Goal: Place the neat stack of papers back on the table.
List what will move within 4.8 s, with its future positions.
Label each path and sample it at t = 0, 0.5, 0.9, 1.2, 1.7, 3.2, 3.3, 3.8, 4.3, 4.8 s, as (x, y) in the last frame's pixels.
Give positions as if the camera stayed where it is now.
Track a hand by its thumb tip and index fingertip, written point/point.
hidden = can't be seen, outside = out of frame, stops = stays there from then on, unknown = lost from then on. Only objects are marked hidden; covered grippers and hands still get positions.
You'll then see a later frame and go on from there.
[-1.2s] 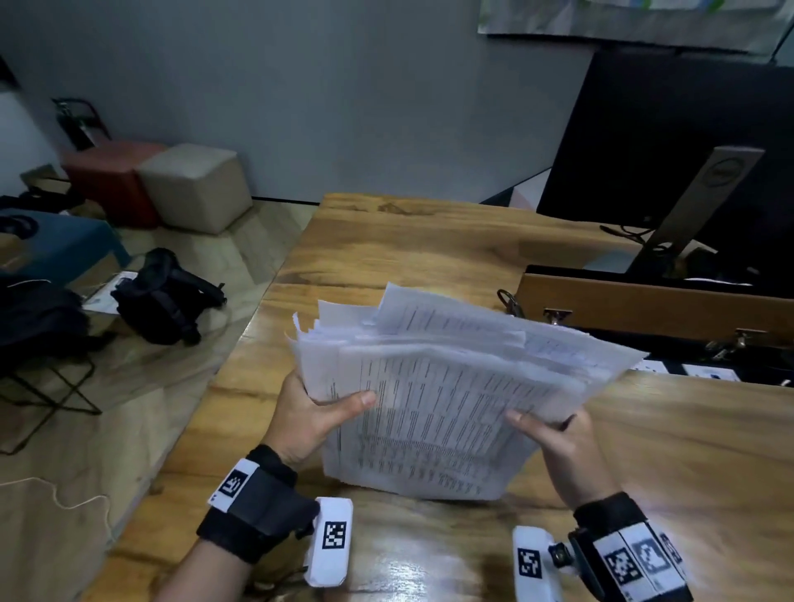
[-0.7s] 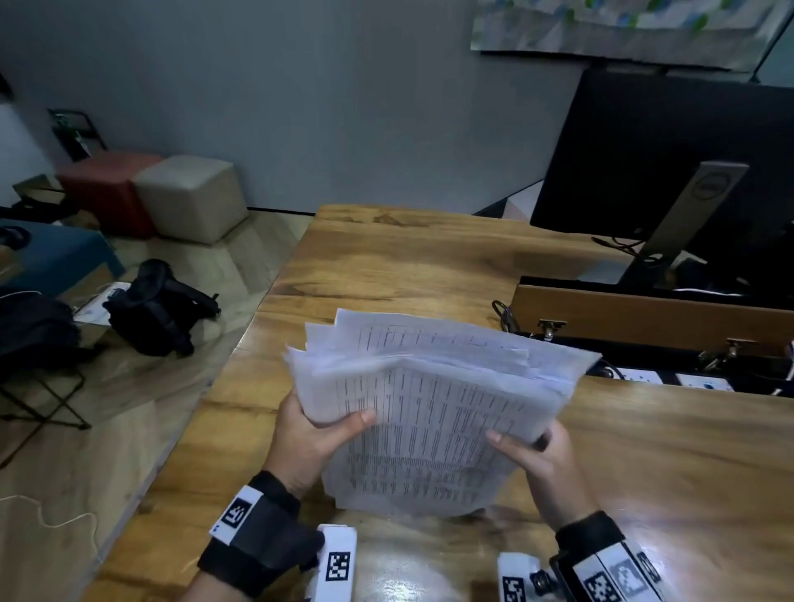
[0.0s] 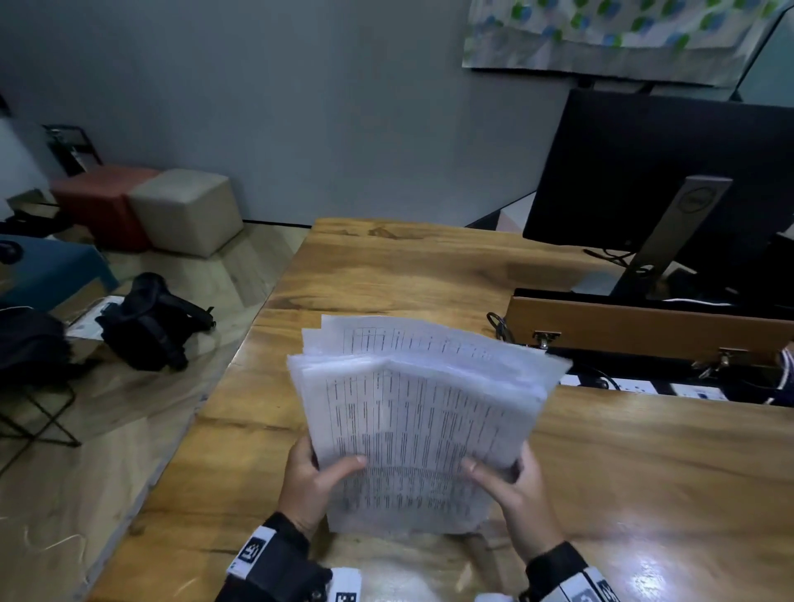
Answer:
stack of printed white papers: (416, 431) (417, 430) (420, 452) (422, 457) (424, 457) (438, 462) (438, 457) (435, 415) (428, 444) (429, 438)
left hand: (366, 465)/(354, 426) (380, 436)/(365, 391) (372, 439)/(360, 392) (388, 452)/(372, 412) (372, 444)/(357, 395) (443, 453)/(431, 365) (388, 424)/(358, 319) (385, 419)/(386, 380) (397, 436)/(387, 394) (393, 469)/(384, 444)
right hand: (460, 475)/(472, 425) (460, 450)/(470, 414) (478, 461)/(481, 412) (459, 473)/(470, 434) (474, 474)/(485, 425) (484, 469)/(492, 422) (482, 470)/(489, 431) (483, 442)/(496, 412) (464, 447)/(469, 421) (453, 498)/(460, 478)

